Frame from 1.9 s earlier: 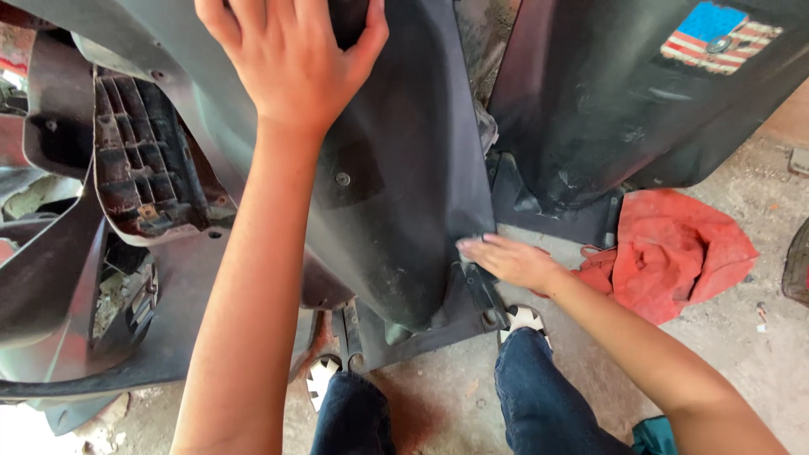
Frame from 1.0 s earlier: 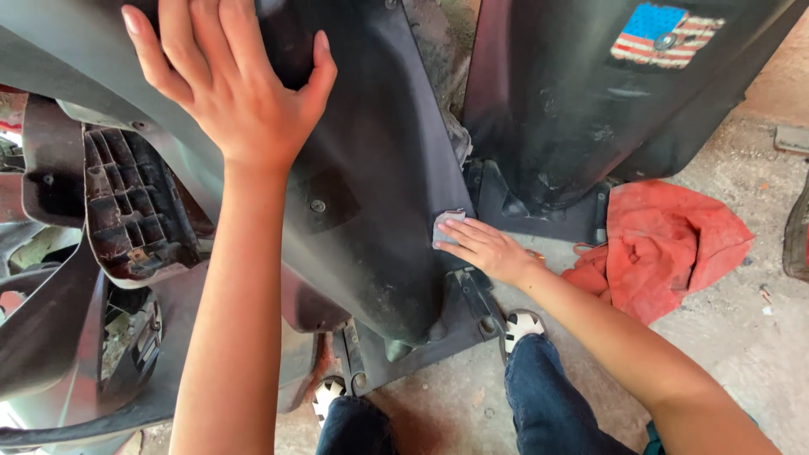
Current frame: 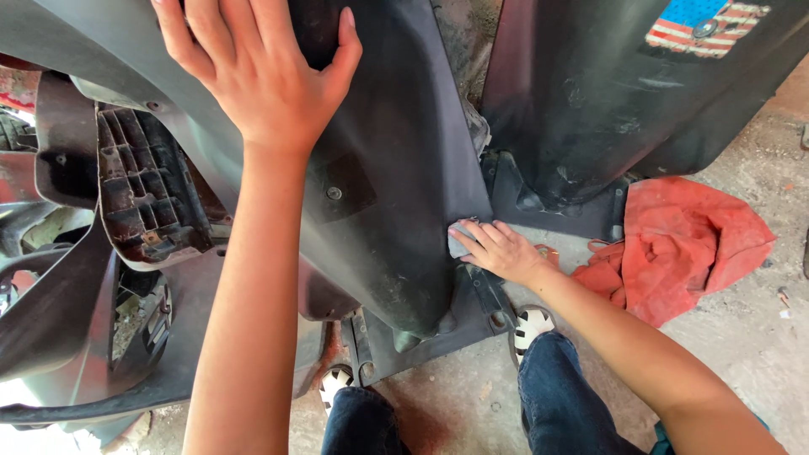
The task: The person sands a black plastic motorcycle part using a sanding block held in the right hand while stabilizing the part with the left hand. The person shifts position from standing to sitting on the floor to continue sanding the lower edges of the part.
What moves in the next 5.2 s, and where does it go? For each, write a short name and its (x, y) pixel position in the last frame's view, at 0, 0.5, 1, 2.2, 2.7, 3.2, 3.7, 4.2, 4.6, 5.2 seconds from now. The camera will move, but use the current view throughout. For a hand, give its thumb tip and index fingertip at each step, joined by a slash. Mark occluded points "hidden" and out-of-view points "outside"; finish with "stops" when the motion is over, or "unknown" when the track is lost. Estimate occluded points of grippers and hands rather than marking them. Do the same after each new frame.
small gray sanding block: (461, 239) (464, 246) (462, 224) (497, 184) (464, 187) (467, 188) (468, 188) (464, 208) (463, 251) (467, 257)
right hand: (473, 248)/(453, 227) (485, 250)/(457, 235) (455, 235)/(455, 210) (474, 184)/(497, 184) (465, 179)/(482, 170) (483, 206)/(462, 181) (478, 211)/(460, 177) (479, 233)/(457, 207) (491, 267)/(463, 253) (492, 267)/(464, 257)

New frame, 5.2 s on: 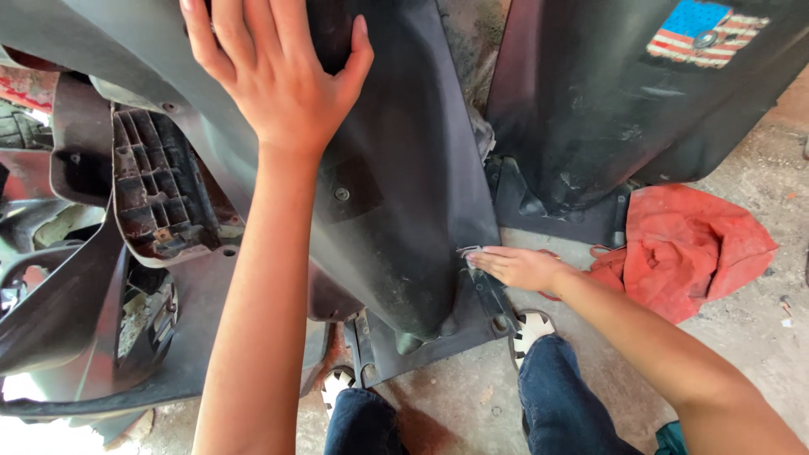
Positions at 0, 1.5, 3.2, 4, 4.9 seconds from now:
black plastic scooter leg shield panel: (355, 158) (355, 160) hidden (218, 226) (249, 210)
small gray sanding block: (471, 255) (479, 258) (455, 221) (445, 248) (550, 244)
right hand: (497, 266)/(469, 255) (501, 273)/(484, 260) (458, 231)/(463, 216) (447, 246)/(467, 241) (552, 244)/(571, 240)

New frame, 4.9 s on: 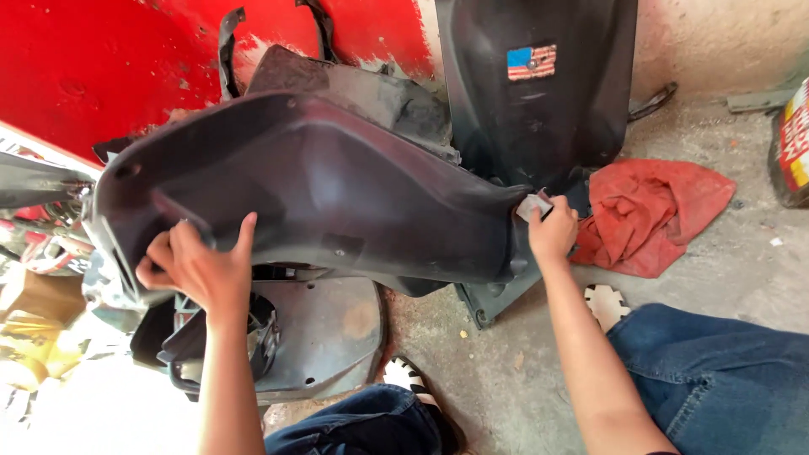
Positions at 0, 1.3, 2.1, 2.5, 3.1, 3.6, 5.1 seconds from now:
black plastic scooter leg shield panel: (310, 202) (331, 183) (317, 190) (314, 187) (307, 185) (314, 188) (321, 175)
small gray sanding block: (533, 207) (475, 210) (480, 210) (498, 209) (465, 210) (483, 213) (448, 209)
left hand: (252, 225)/(206, 242) (244, 225)/(209, 252) (219, 244)/(191, 267) (213, 248)/(181, 257) (206, 248)/(163, 246) (211, 242)/(178, 256) (418, 192)/(397, 128)
right hand: (535, 207)/(549, 201) (469, 217)/(476, 206) (473, 219)/(477, 205) (481, 217)/(489, 202) (460, 220)/(467, 205) (468, 223)/(479, 208) (448, 221)/(458, 201)

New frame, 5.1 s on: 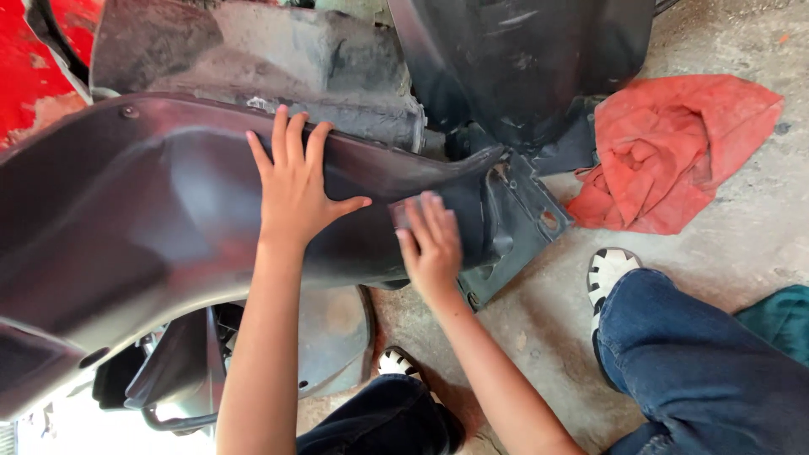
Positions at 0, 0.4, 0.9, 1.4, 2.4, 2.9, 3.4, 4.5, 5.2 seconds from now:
black plastic scooter leg shield panel: (234, 212) (234, 219) (228, 231) (228, 218) (223, 216) (224, 214) stops
small gray sanding block: (412, 211) (437, 206) (470, 204) (427, 211) (467, 207) (427, 205) (413, 213) (467, 199) (449, 223)
left hand: (368, 202)/(322, 126) (368, 199)/(319, 125) (367, 203)/(314, 131) (372, 196)/(315, 123) (372, 185)/(319, 118) (372, 185)/(318, 120) (375, 180)/(321, 115) (377, 182)/(323, 116) (374, 176)/(317, 111)
right hand: (414, 225)/(423, 198) (425, 217)/(434, 193) (447, 217)/(451, 203) (425, 222)/(431, 201) (444, 220)/(451, 200) (415, 216)/(425, 194) (407, 225)/(409, 210) (447, 215)/(448, 203) (432, 237)/(439, 217)

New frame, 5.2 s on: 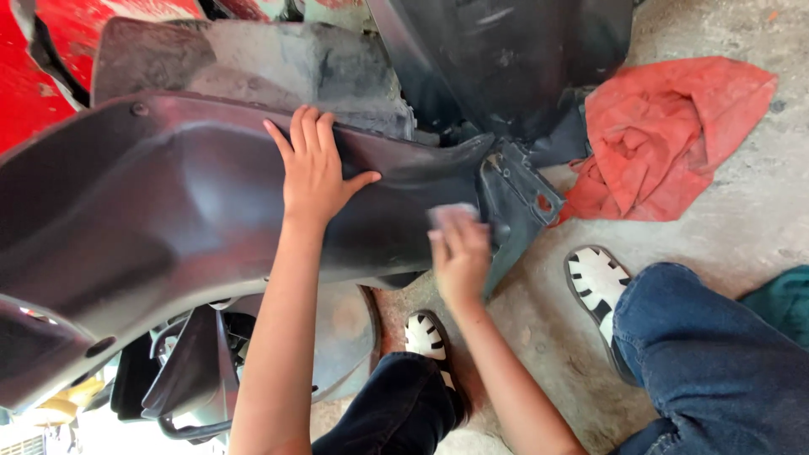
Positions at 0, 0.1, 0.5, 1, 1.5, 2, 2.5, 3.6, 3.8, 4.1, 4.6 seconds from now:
black plastic scooter leg shield panel: (240, 210) (239, 208) (242, 205) (241, 206) (243, 203) (243, 197) (245, 198) (255, 187) (241, 184) (237, 200) (264, 188)
small gray sanding block: (453, 216) (479, 210) (481, 213) (457, 206) (431, 197) (432, 202) (450, 200) (445, 203) (463, 201) (471, 189) (474, 191)
left hand: (377, 173)/(321, 113) (379, 174)/(322, 113) (381, 173)/(327, 113) (382, 174)/(329, 116) (381, 176)/(328, 117) (380, 175)/(329, 114) (383, 173)/(333, 113) (417, 172)/(385, 102) (420, 176)/(388, 104) (410, 187)/(376, 117) (57, 275)/outside
right hand: (437, 230)/(443, 210) (456, 223)/(464, 204) (458, 225)/(469, 207) (448, 218)/(457, 198) (427, 212)/(435, 192) (423, 216)/(431, 195) (430, 217)/(439, 198) (429, 218)/(448, 190) (428, 203)/(485, 162) (436, 192)/(478, 172) (439, 189)/(482, 181)

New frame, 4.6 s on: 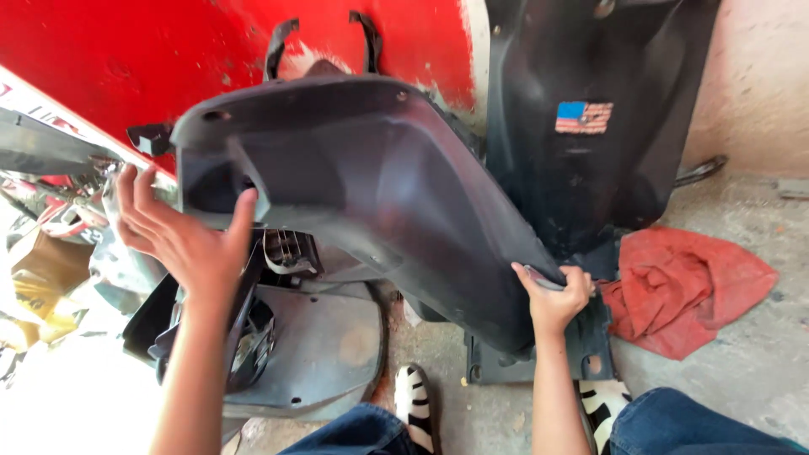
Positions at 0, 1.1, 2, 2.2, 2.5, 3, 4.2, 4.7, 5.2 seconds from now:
black plastic scooter leg shield panel: (379, 202) (386, 221) (387, 223) (381, 223) (385, 221) (394, 222) (413, 238) stops
small gray sanding block: (545, 279) (498, 297) (499, 304) (509, 293) (524, 261) (488, 262) (501, 297) (502, 302) (501, 310)
left hand: (254, 198)/(164, 179) (339, 110)/(312, 85) (404, 292)/(378, 249) (408, 304)/(381, 258) (424, 296)/(382, 265) (424, 286)/(383, 266) (435, 265)/(410, 233) stops
right hand: (516, 266)/(555, 275) (479, 288)/(496, 294) (480, 299)/(509, 299) (494, 290)/(515, 290) (506, 265)/(513, 253) (481, 282)/(493, 261) (497, 317)/(500, 303) (506, 311)/(508, 300) (512, 328)/(489, 315)

